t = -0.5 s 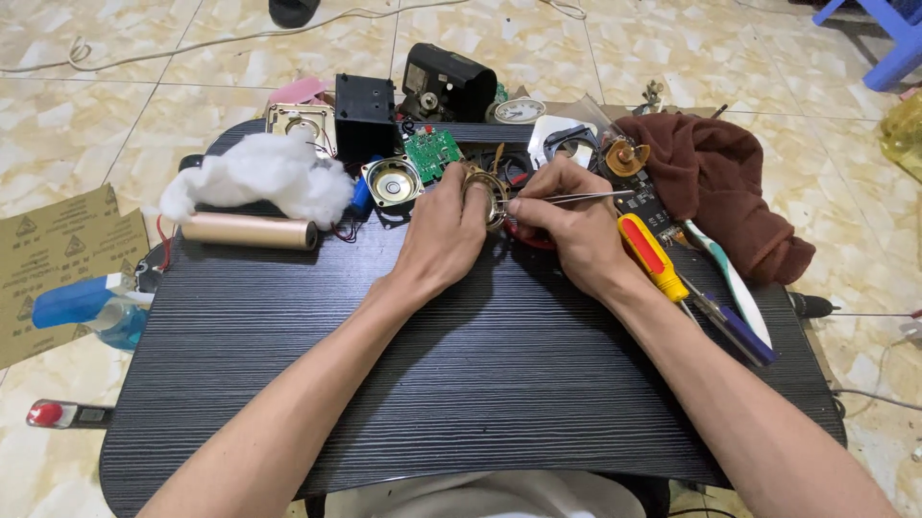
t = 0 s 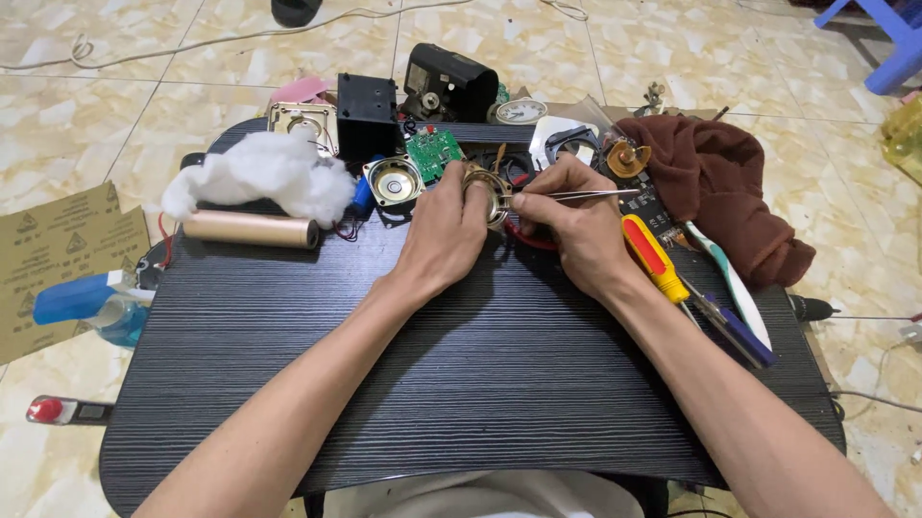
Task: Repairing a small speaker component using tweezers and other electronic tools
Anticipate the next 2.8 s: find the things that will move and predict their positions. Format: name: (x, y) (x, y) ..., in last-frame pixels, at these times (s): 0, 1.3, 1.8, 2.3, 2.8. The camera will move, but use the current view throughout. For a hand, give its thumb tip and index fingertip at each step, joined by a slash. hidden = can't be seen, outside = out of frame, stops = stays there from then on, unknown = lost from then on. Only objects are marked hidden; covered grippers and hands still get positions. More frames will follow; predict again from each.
right hand: (514, 200)/(528, 194) (509, 209)/(525, 203) (512, 203)/(527, 196) (505, 203)/(521, 193) (510, 194)/(500, 187)

